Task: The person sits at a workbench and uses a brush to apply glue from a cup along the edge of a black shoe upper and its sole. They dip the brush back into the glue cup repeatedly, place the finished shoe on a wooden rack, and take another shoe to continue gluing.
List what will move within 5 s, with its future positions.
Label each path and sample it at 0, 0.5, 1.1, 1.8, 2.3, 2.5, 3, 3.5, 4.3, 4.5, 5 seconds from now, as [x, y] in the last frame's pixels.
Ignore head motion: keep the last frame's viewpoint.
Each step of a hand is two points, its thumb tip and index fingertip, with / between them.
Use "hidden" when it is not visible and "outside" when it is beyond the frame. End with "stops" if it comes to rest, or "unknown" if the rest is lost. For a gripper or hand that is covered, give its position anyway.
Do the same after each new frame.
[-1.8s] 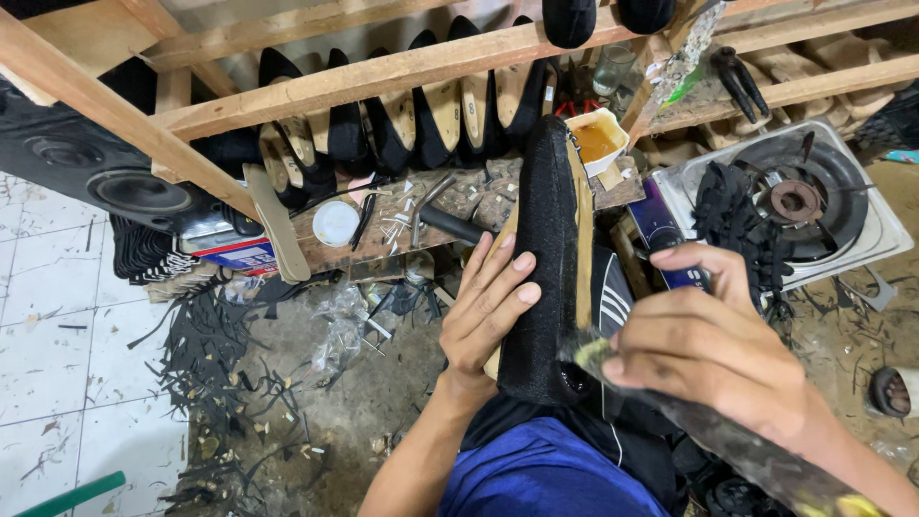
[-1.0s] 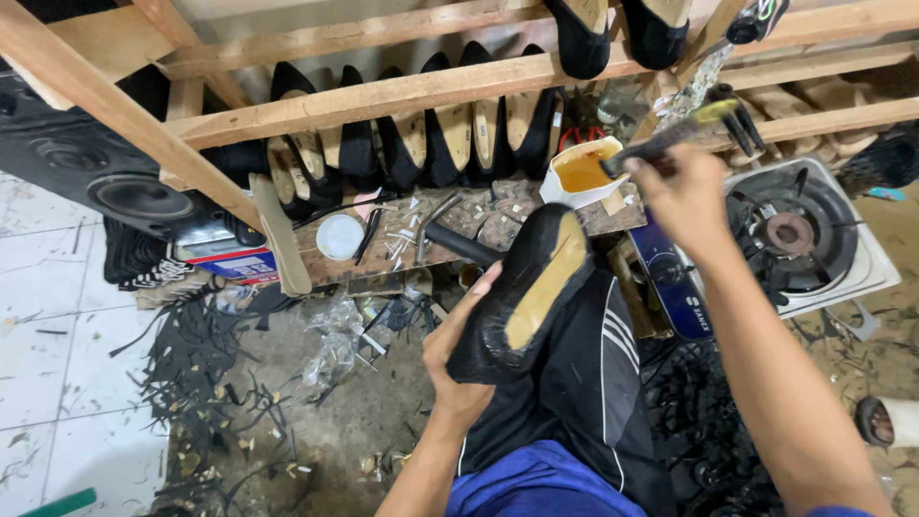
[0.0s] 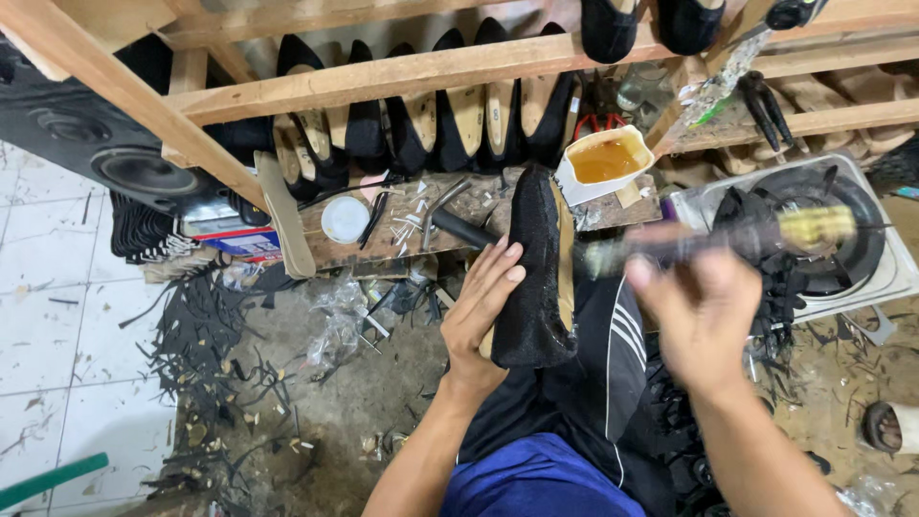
black shoe on a wooden last: [536, 270] [562, 283] [564, 288] [574, 321] [563, 349] [564, 354] [573, 358] [559, 351] [560, 369] [555, 373] [556, 377]
glue brush with yellow-tipped handle: [718, 241] [749, 306] [756, 300] [771, 409] [775, 390] [781, 366] [781, 422] [749, 342] [717, 396] [705, 381] [721, 379]
left hand: [540, 309]/[522, 266] [564, 330]/[549, 289] [567, 337]/[556, 292] [569, 353]/[561, 287] [588, 389]/[583, 300] [588, 396]/[584, 302] [568, 389]/[568, 342] [524, 326]/[530, 281] [524, 323]/[544, 282] [519, 305]/[540, 289] [524, 314]/[544, 289]
right hand: [635, 263]/[642, 239] [654, 323]/[654, 294] [654, 347]/[650, 316] [649, 389]/[651, 360] [659, 369]/[661, 344] [658, 359]/[665, 333] [649, 366]/[654, 350] [638, 304]/[658, 283] [631, 326]/[636, 314] [631, 317]/[632, 306] [636, 317]/[640, 303]

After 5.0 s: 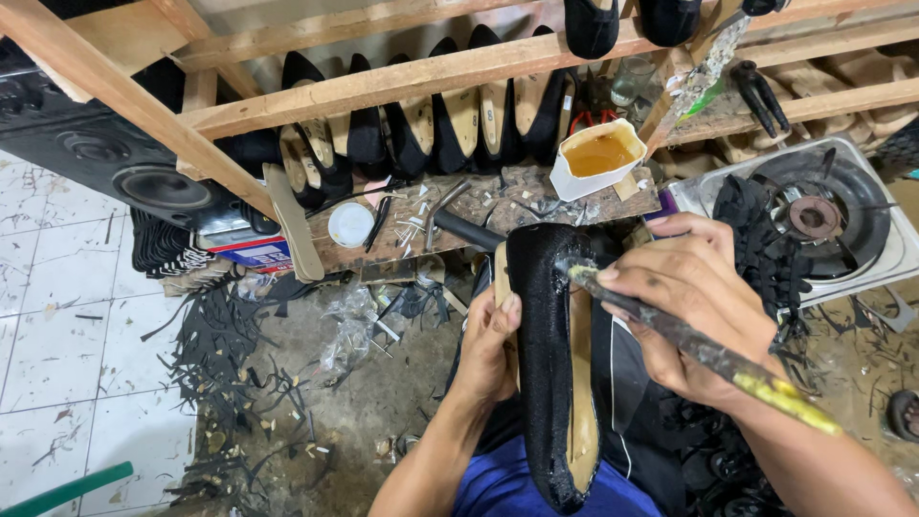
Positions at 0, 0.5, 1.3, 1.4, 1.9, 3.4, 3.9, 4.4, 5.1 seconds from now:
black shoe on a wooden last: [551, 362] [550, 359] [547, 361] [545, 361] [550, 363] [512, 366] [507, 359] [555, 344] [546, 337]
glue brush with yellow-tipped handle: [696, 345] [751, 321] [688, 394] [677, 387] [692, 357] [779, 307] [782, 294] [717, 325] [750, 284]
left hand: [517, 301]/[538, 278] [515, 309]/[536, 270] [512, 309]/[530, 275] [510, 305]/[530, 275] [518, 303]/[537, 272] [477, 315]/[553, 332] [486, 283]/[548, 283] [516, 306]/[523, 272] [524, 307]/[522, 269]
right hand: [617, 293]/[617, 278] [642, 286]/[658, 266] [610, 321]/[606, 295] [607, 319]/[601, 295] [623, 290]/[614, 275] [744, 315]/[769, 301] [732, 298]/[755, 277] [625, 277]/[644, 253] [628, 269]/[644, 239]

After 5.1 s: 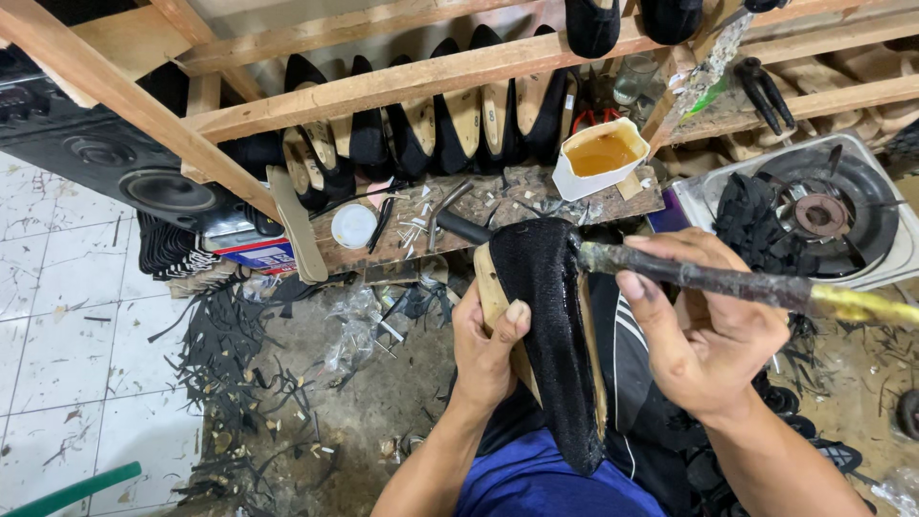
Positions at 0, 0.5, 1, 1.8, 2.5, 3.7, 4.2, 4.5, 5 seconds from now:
black shoe on a wooden last: [547, 337] [543, 341] [516, 325] [524, 312] [534, 323] [532, 335] [538, 334] [535, 331] [538, 326]
glue brush with yellow-tipped handle: [750, 284] [685, 331] [632, 117] [677, 120] [718, 254] [681, 333] [689, 325] [669, 360] [676, 349]
left hand: [525, 307]/[523, 270] [516, 290]/[516, 283] [472, 282]/[507, 256] [486, 269]/[495, 241] [509, 301]/[488, 251] [508, 309]/[487, 257] [514, 308]/[494, 255] [503, 299]/[491, 251] [505, 294]/[494, 247]
right hand: [628, 270]/[643, 240] [623, 291]/[619, 269] [617, 149]/[626, 141] [632, 162]/[635, 151] [621, 240]/[635, 212] [624, 288]/[612, 265] [615, 267]/[615, 262] [599, 305]/[597, 295] [612, 301]/[600, 289]

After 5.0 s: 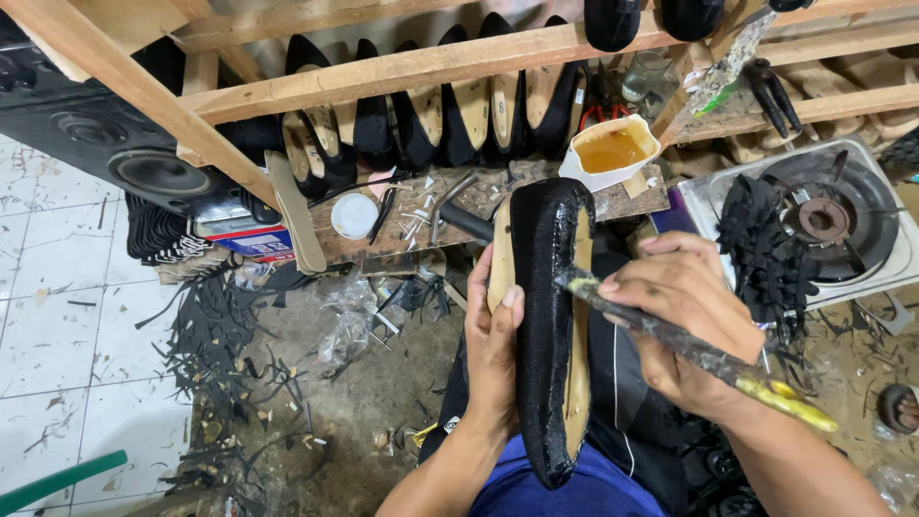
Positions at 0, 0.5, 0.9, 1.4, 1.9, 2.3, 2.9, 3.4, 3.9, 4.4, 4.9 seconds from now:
black shoe on a wooden last: [549, 325] [532, 316] [529, 309] [525, 307] [535, 310] [531, 306] [544, 311] [553, 326] [500, 296] [489, 314] [489, 315]
glue brush with yellow-tipped handle: [695, 352] [674, 415] [664, 432] [645, 445] [641, 412] [622, 457] [651, 337] [704, 272] [677, 423] [745, 367] [742, 360]
left hand: [518, 291]/[504, 242] [494, 283]/[485, 242] [490, 274]/[484, 234] [485, 264]/[489, 235] [491, 262]/[497, 237] [490, 260]/[496, 233] [502, 263]/[507, 232] [516, 281]/[529, 243] [463, 260]/[526, 251] [479, 276]/[516, 275] [491, 274]/[527, 256]
right hand: [628, 302]/[619, 289] [604, 357]/[600, 346] [603, 368]/[588, 352] [586, 379]/[575, 359] [584, 364]/[571, 342] [587, 399]/[572, 378] [592, 373]/[581, 346] [630, 246]/[633, 231] [589, 413]/[583, 384] [659, 364]/[675, 337] [659, 356]/[676, 331]

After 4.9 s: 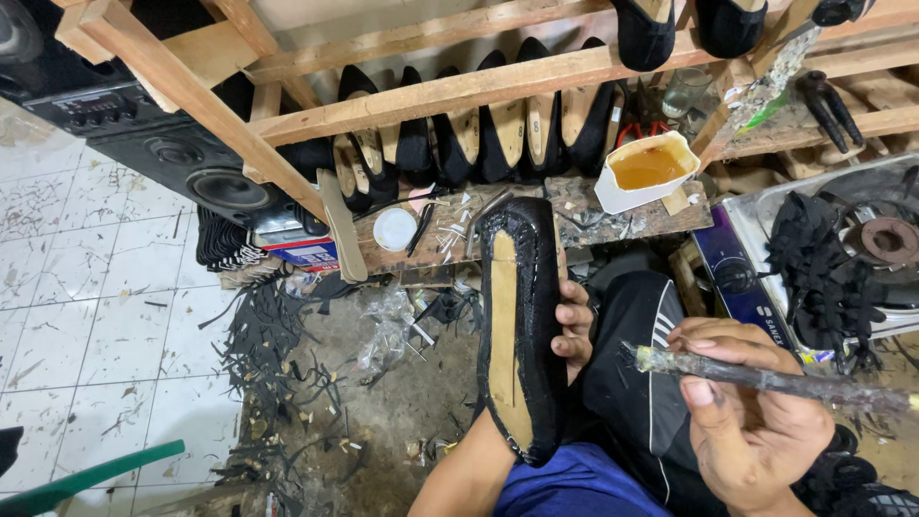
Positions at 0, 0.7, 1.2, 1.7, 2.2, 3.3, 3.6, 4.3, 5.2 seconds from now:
black shoe on a wooden last: [518, 327] [574, 326] [576, 322] [557, 310] [564, 308] [662, 324] [575, 308] [542, 279] [570, 290]
glue brush with yellow-tipped handle: [775, 381] [807, 295] [760, 272] [661, 412] [688, 366] [743, 234] [733, 151] [692, 158] [744, 372]
left hand: [521, 288]/[556, 270] [564, 307]/[534, 257] [558, 292]/[540, 256] [521, 261]/[564, 266] [537, 266]/[533, 252] [594, 378]/[581, 286] [545, 361]/[519, 303] [538, 326]/[510, 296] [567, 356]/[555, 334]
right hand: [688, 374]/[705, 348] [726, 304]/[737, 278] [677, 281]/[683, 260] [609, 391]/[596, 372] [635, 363]/[621, 343] [711, 237]/[707, 220] [683, 167]/[688, 160] [673, 176]/[681, 175] [642, 358]/[647, 329]

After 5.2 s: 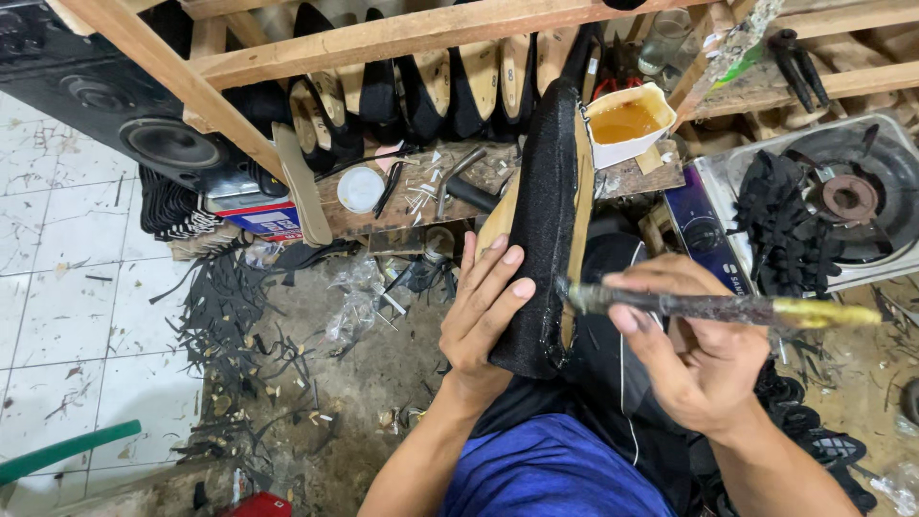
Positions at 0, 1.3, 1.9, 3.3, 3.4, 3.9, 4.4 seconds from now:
black shoe on a wooden last: [546, 233] [544, 234] [545, 236] [544, 240] [543, 243] [557, 249] [556, 265]
glue brush with yellow-tipped handle: [721, 307] [673, 416] [665, 420] [642, 431] [654, 430] [707, 275] [715, 221]
right hand: [619, 300]/[625, 269] [591, 348]/[590, 332] [592, 358]/[594, 339] [588, 372]/[586, 355] [590, 373]/[587, 357] [627, 269]/[629, 255] [657, 237]/[655, 222]

